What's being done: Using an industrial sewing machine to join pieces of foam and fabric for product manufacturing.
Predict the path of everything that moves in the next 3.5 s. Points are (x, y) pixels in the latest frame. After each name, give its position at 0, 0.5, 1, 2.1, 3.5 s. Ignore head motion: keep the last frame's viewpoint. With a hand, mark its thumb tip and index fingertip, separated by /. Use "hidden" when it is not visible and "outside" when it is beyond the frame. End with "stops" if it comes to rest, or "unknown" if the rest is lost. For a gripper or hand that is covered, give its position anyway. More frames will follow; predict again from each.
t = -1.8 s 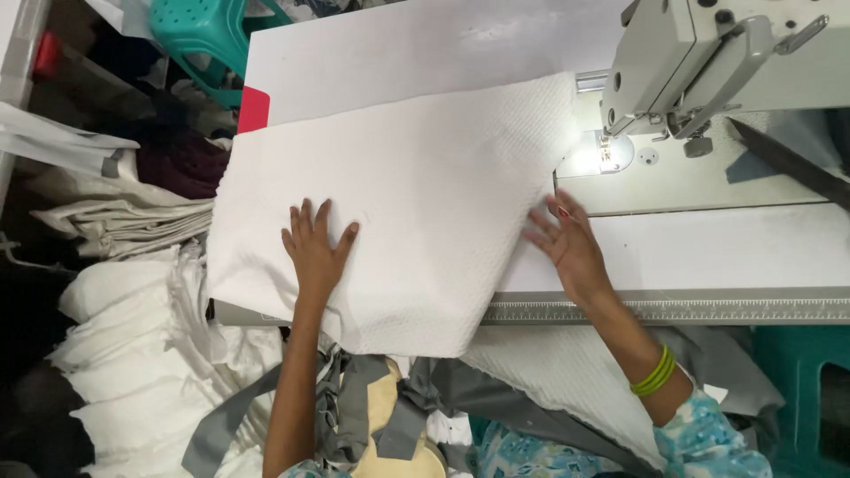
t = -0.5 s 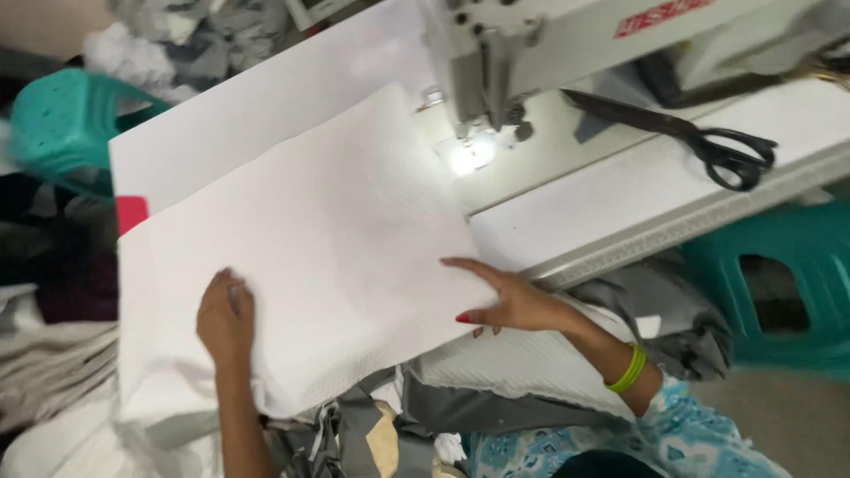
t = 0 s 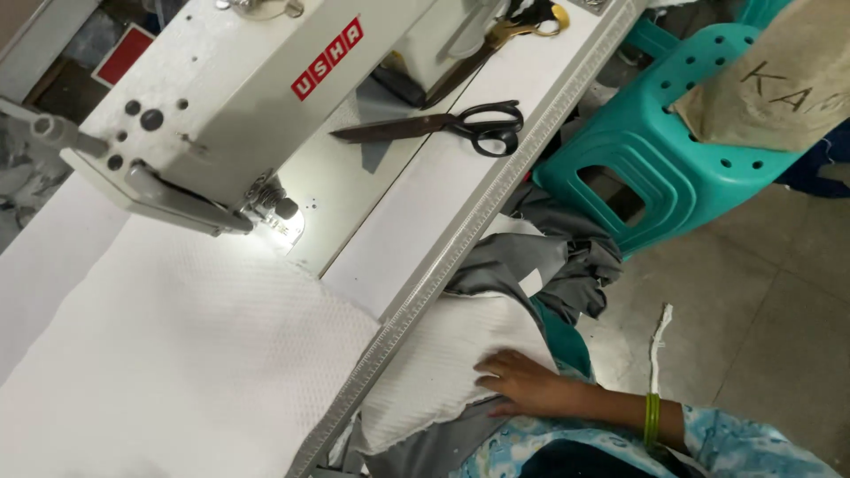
white fabric cover with grey border: (445, 372) (440, 381) (436, 377) (476, 357) (264, 359)
right hand: (492, 418)/(478, 382) (509, 343)/(506, 336) (533, 318)/(526, 306) (525, 349)/(520, 328) (598, 268)/(578, 262)

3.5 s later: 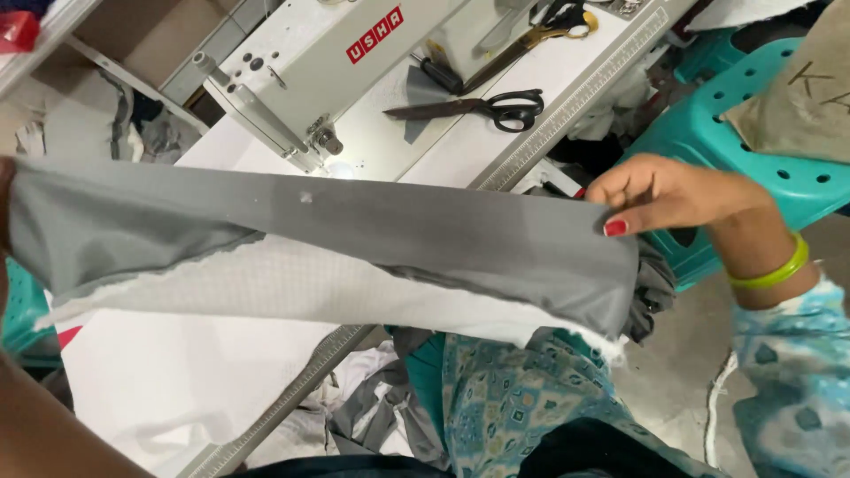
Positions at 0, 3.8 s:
white fabric cover with grey border: (325, 252) (243, 286)

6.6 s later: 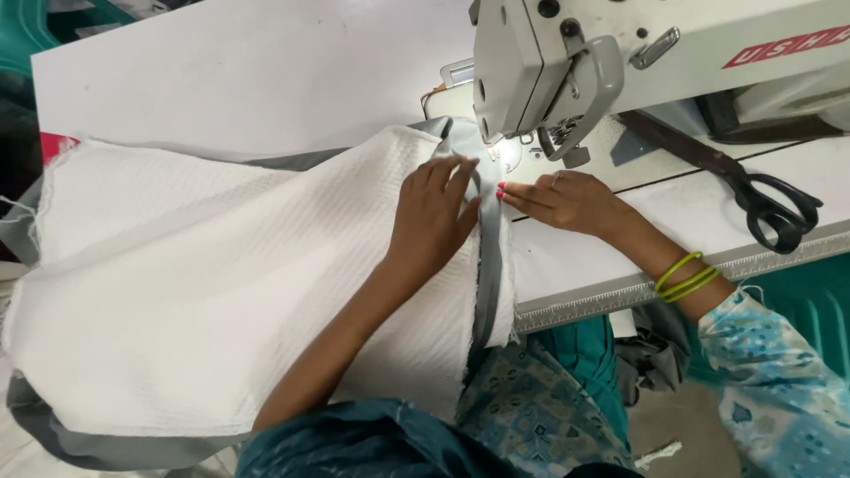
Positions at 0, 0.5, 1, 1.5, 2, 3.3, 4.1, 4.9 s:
white quilted foam panel: (133, 186) (179, 178) (165, 169) (162, 158) (168, 176) (175, 193) (151, 172) (171, 221)
white fabric cover with grey border: (266, 292) (286, 285) (281, 280) (279, 269) (290, 276) (298, 281) (284, 261) (282, 283)
left hand: (480, 202)/(472, 159) (492, 221)/(499, 190) (486, 222)/(496, 193) (480, 214)/(490, 186) (471, 230)/(471, 198) (500, 255)/(504, 219) (478, 216)/(471, 179) (457, 387)/(450, 384)
right hand: (531, 196)/(504, 187) (536, 212)/(511, 205) (537, 214)/(509, 203) (531, 198)/(500, 191) (522, 241)/(498, 233) (556, 275)/(525, 261) (542, 221)/(505, 217) (536, 386)/(516, 368)

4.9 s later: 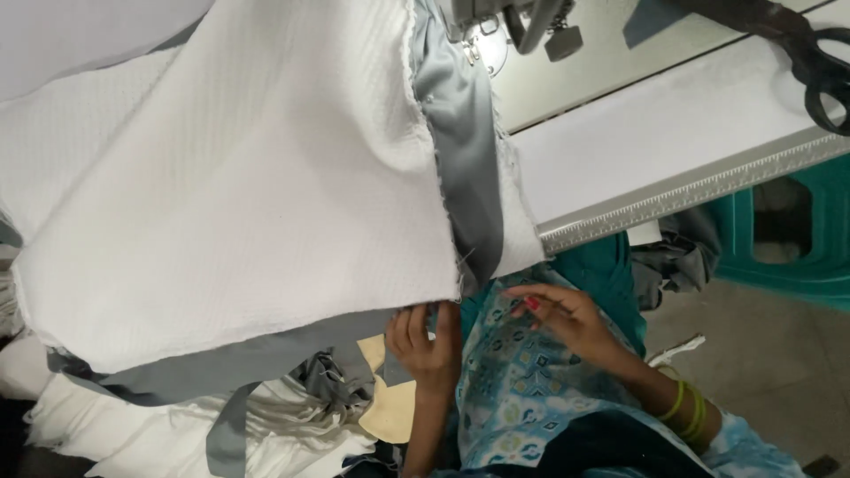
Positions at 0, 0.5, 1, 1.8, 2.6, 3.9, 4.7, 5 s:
white quilted foam panel: (73, 126) (73, 126) (73, 126) (176, 104) (212, 109) (137, 97) (84, 54) (55, 52)
white fabric cover with grey border: (266, 199) (292, 181) (306, 183) (327, 178) (362, 186) (309, 184) (283, 158) (257, 143)
left hand: (454, 303)/(446, 300) (460, 325)/(446, 315) (491, 308)/(495, 289) (529, 300)/(536, 285) (531, 305)/(531, 294) (516, 250)/(521, 203) (504, 213)/(496, 163) (494, 177)/(486, 124)
right hand: (537, 303)/(518, 287) (503, 309)/(483, 290) (529, 297)/(508, 281) (520, 293)/(519, 289) (561, 282)/(553, 269) (556, 299)/(543, 290) (554, 261)/(539, 254) (553, 223)/(526, 212)

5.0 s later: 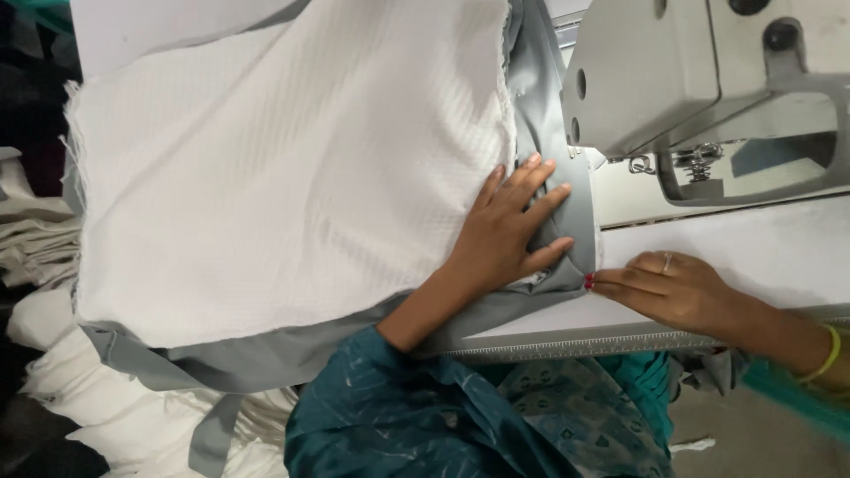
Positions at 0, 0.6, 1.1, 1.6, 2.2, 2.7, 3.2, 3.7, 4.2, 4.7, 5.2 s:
white quilted foam panel: (153, 100) (156, 104) (248, 74) (268, 46) (277, 49) (267, 35) (265, 26) (260, 19) (181, 67) (305, 241) (376, 341)
white fabric cover with grey border: (319, 179) (307, 170) (346, 156) (354, 145) (362, 143) (342, 140) (336, 131) (331, 123) (338, 154) (339, 234) (295, 237)
left hand: (567, 243)/(565, 187) (554, 187)/(552, 140) (562, 232)/(570, 211) (562, 243)/(579, 218) (560, 255)/(571, 234) (559, 224)/(573, 202) (559, 210)/(562, 198) (562, 204)/(554, 200) (450, 145)/(440, 121) (268, 335)/(261, 333) (79, 219)/(33, 219)
right hand: (623, 296)/(595, 282) (594, 231)/(587, 223) (584, 225)/(578, 210) (616, 243)/(588, 232) (622, 240)/(596, 231) (635, 238)/(605, 232) (616, 234)/(611, 225) (618, 219)/(634, 212) (610, 212)/(618, 177) (470, 357)/(468, 317) (455, 351)/(482, 293)

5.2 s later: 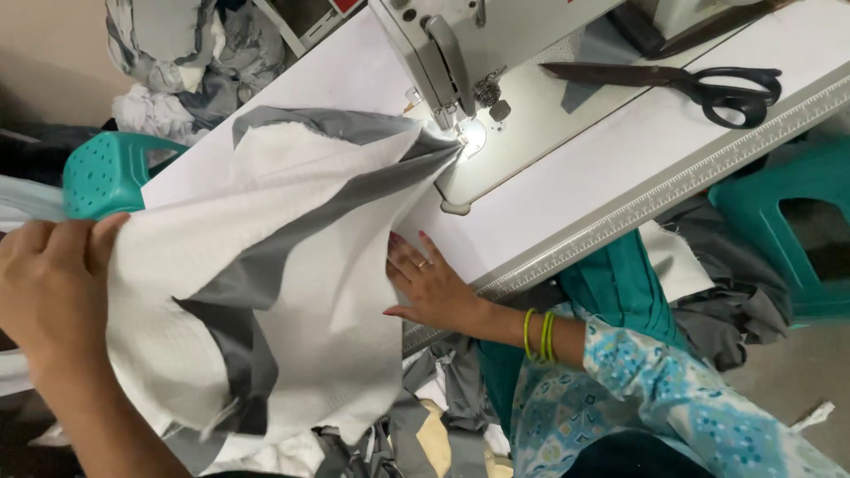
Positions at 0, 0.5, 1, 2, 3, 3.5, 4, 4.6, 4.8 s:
white quilted foam panel: (339, 332) (384, 316) (413, 272) (429, 255) (442, 274) (444, 271) (449, 272) (446, 274) (443, 269)
white fabric cover with grey border: (246, 252) (282, 235) (281, 241) (295, 244) (306, 257) (305, 255) (309, 255) (320, 259) (319, 257)
left hand: (111, 252)/(89, 259) (405, 206)/(408, 189) (427, 162)/(426, 153) (444, 171)/(447, 150) (447, 178)/(445, 152) (450, 178)/(443, 151) (438, 187)/(432, 164) (456, 192)/(450, 169) (454, 190)/(447, 167)
right hand: (388, 311)/(394, 261) (411, 318)/(407, 260) (420, 324)/(412, 258) (450, 332)/(425, 277) (462, 156)/(446, 142) (460, 162)/(451, 147) (455, 245)/(449, 201) (457, 263)/(456, 218) (455, 257)/(454, 216)

